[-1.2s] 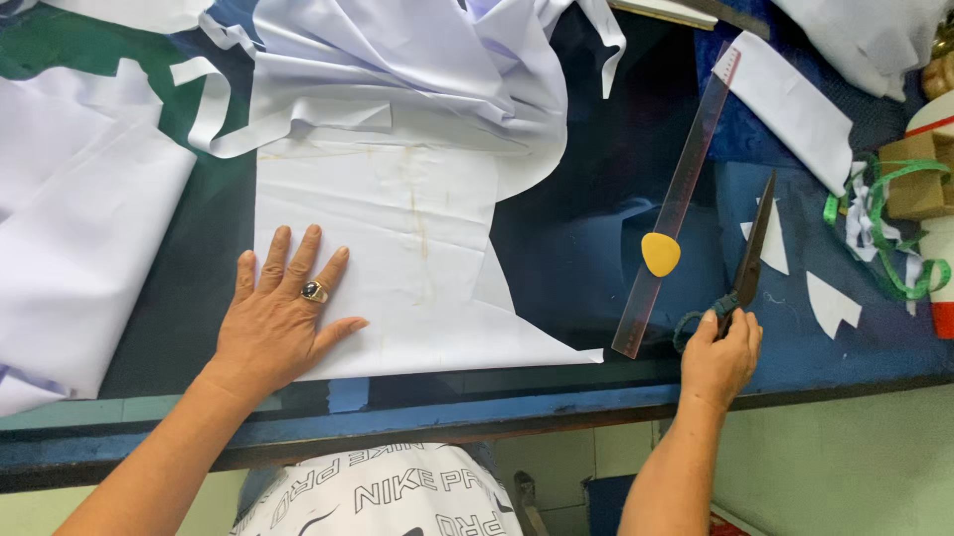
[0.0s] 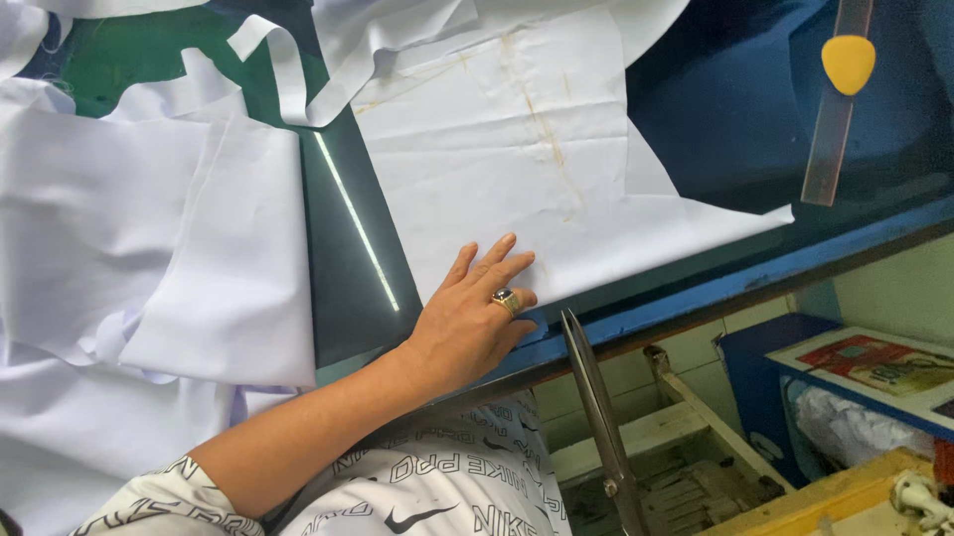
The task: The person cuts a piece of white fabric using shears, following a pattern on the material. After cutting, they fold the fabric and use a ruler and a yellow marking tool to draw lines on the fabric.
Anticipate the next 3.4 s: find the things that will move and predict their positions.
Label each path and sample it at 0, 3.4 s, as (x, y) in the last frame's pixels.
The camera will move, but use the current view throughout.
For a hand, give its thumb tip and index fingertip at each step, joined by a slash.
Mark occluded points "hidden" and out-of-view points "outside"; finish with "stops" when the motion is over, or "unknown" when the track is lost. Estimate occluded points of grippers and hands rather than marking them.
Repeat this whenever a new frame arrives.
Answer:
left hand: (527, 332)/(527, 310) (502, 300)/(510, 291)

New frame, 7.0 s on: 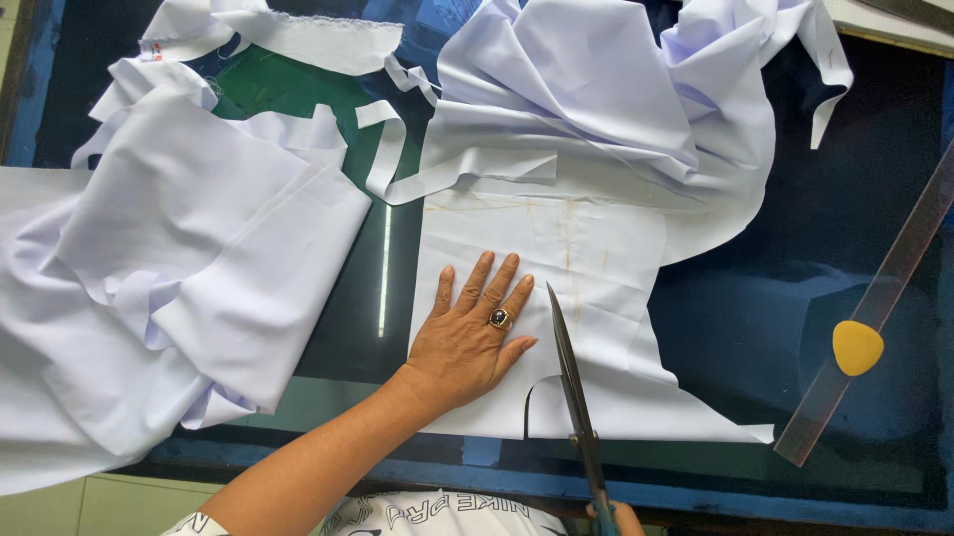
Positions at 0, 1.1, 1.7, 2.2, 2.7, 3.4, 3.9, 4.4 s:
teal-handled shears: (584, 432) (570, 370) (570, 365) (654, 317) (669, 207) (674, 197) (636, 204) (610, 216)
left hand: (535, 350)/(533, 286) (535, 352)/(531, 288) (533, 357)/(530, 293) (529, 352)/(524, 292) (536, 283)/(505, 234) (541, 276)/(499, 227) (541, 277)/(492, 230) (541, 277)/(491, 230)
right hand: (579, 503)/(582, 509) (588, 479)/(575, 450) (585, 477)/(572, 450) (715, 406)/(678, 384) (770, 236)/(709, 226) (796, 182)/(743, 194) (738, 209)/(689, 197) (710, 235)/(661, 218)

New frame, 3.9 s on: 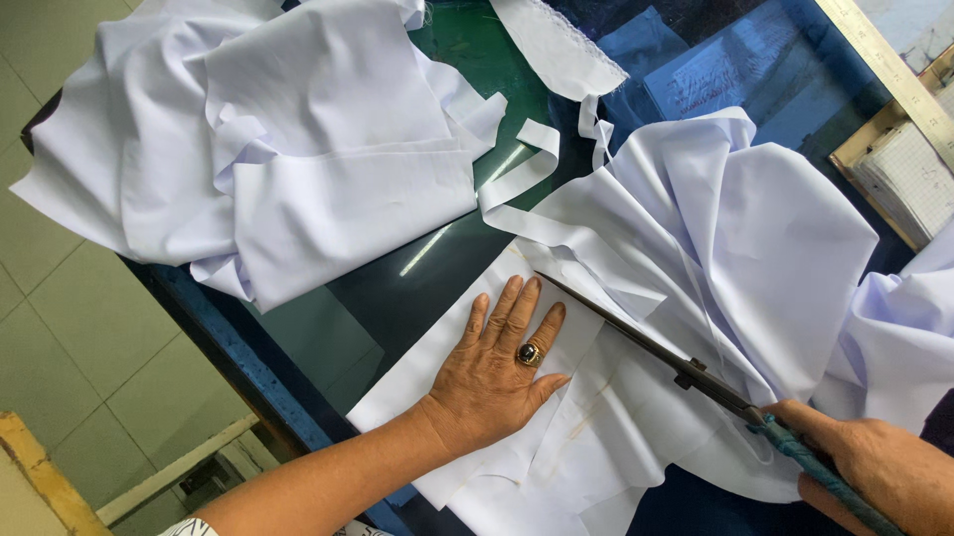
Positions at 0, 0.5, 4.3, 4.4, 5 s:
teal-handled shears: (708, 384) (675, 377) hidden outside (486, 524)
left hand: (569, 387)/(561, 313) (569, 386)/(560, 313) (486, 487)/(490, 486) stops
right hand: (805, 478)/(764, 422) (756, 481)/(722, 422) unknown

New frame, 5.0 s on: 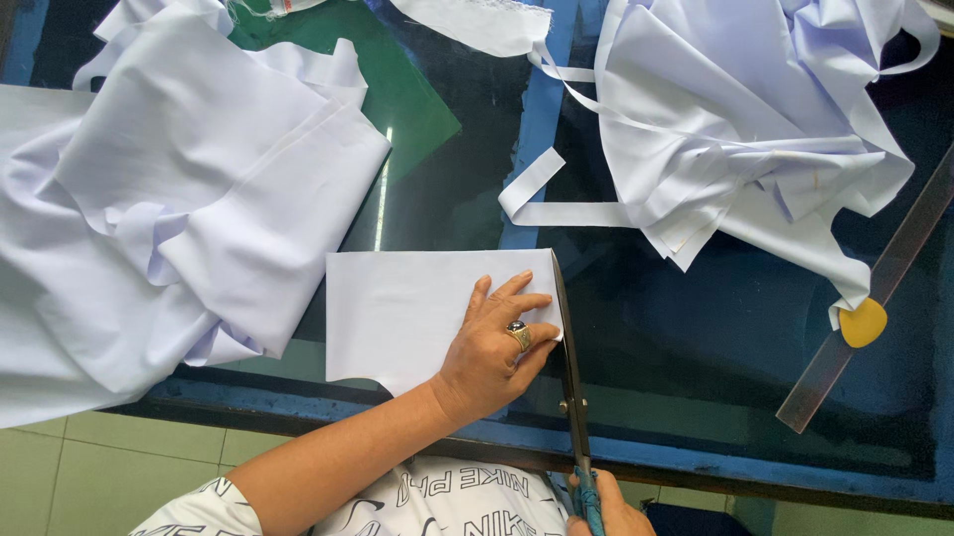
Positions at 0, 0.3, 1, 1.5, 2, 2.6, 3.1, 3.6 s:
teal-handled shears: (577, 409) (581, 410) (578, 414) (577, 399) (649, 397) (757, 337) (669, 342) (673, 341)
small white fabric pattern piece: (425, 316) (424, 315) (426, 312) (428, 312) (429, 314) (493, 337) (505, 371) (505, 373)
left hand: (553, 348)/(555, 345) (550, 348)/(555, 347) (553, 345)/(556, 341) (553, 346)/(558, 343) (556, 346)/(558, 345) (574, 439)/(563, 422) (519, 293)/(521, 262) (517, 296)/(516, 278)
right hand: (568, 518)/(581, 487) (575, 520)/(591, 477) (566, 518)/(583, 488) (569, 511)/(578, 479) (621, 499)/(627, 465) (745, 397)/(732, 373) (735, 431)/(701, 408) (754, 427)/(712, 398)

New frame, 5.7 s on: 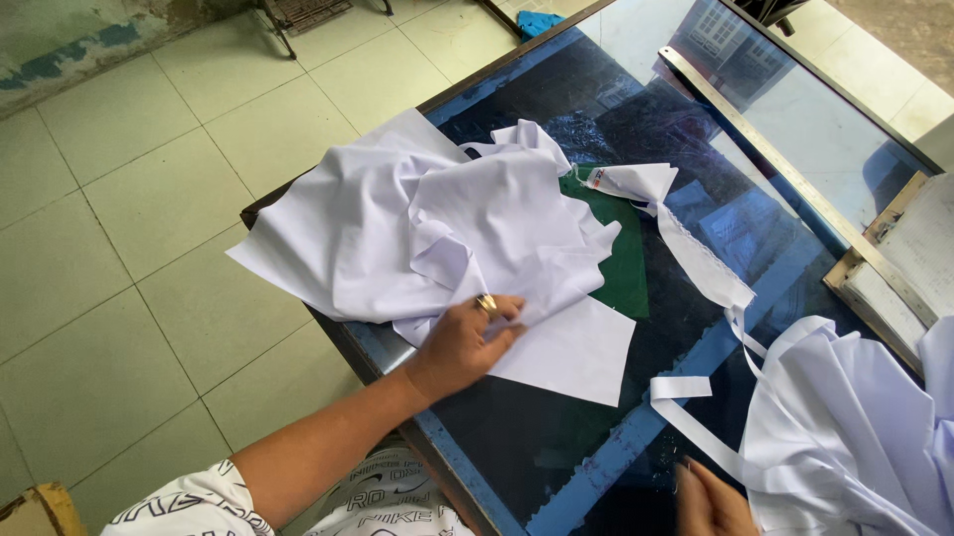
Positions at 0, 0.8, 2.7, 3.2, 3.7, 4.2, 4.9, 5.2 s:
folded white fabric panel: (507, 238) (510, 238) (601, 370) (586, 369) (608, 407) (579, 396) (653, 532) outside
crumpled white fabric panel: (343, 231) (361, 230) hidden hidden hidden (466, 243) (515, 275) (515, 325)
left hand: (520, 339)/(517, 328) (359, 209)/(313, 188) unknown
right hand: (681, 485)/(684, 465) (557, 287)/(565, 278) (644, 418)/(671, 404) (650, 433)/(666, 450) (647, 416)/(649, 382) (640, 451)/(654, 454) outside/(717, 534) outside

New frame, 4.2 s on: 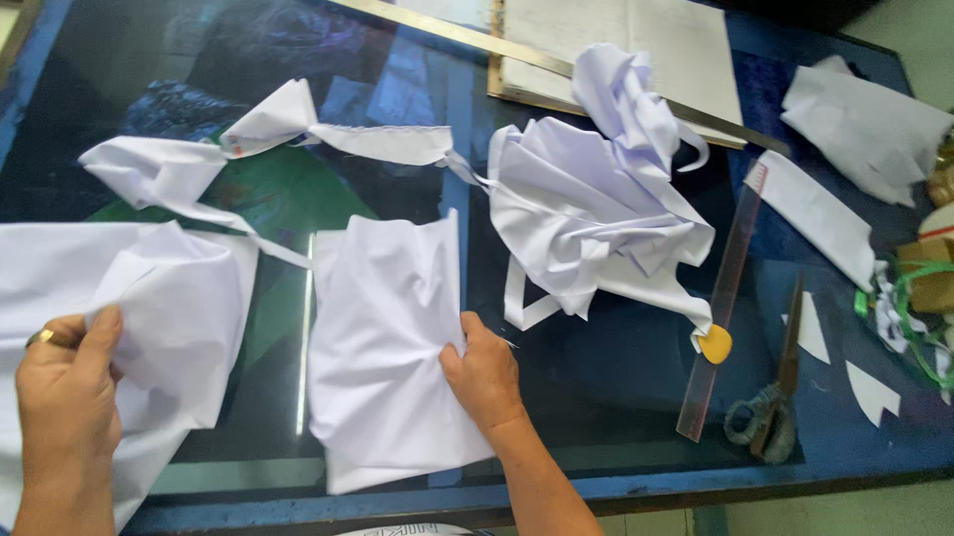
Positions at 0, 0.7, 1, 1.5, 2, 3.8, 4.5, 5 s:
large chalk-marked white fabric: (596, 201) (596, 201) (596, 201) (596, 201) (617, 211) (676, 314) (662, 7) (560, 245)
folded white fabric panel: (391, 350) (513, 388) (793, 256) (846, 228) stops
crumpled white fabric panel: (134, 335) (230, 315) (275, 357) (311, 309) (308, 291) stops
yellow tailor's chalk: (715, 344) (715, 344) (715, 344) (729, 340) (731, 334) (809, 338) stops
clear red ruler: (724, 295) (724, 295) (724, 295) (724, 295) (754, 290) (889, 268) stops
left hand: (115, 315)/(102, 330) (309, 371)/(259, 344) (353, 397)/(323, 382) (417, 238)/(378, 217) (522, 256)/(508, 264) (595, 375)/(606, 363) outside (470, 385)/(476, 381)
right hand: (455, 354)/(466, 346) (562, 392)/(540, 358) (829, 283)/(828, 262) (722, 340)/(739, 312) (720, 351)/(735, 325) unknown

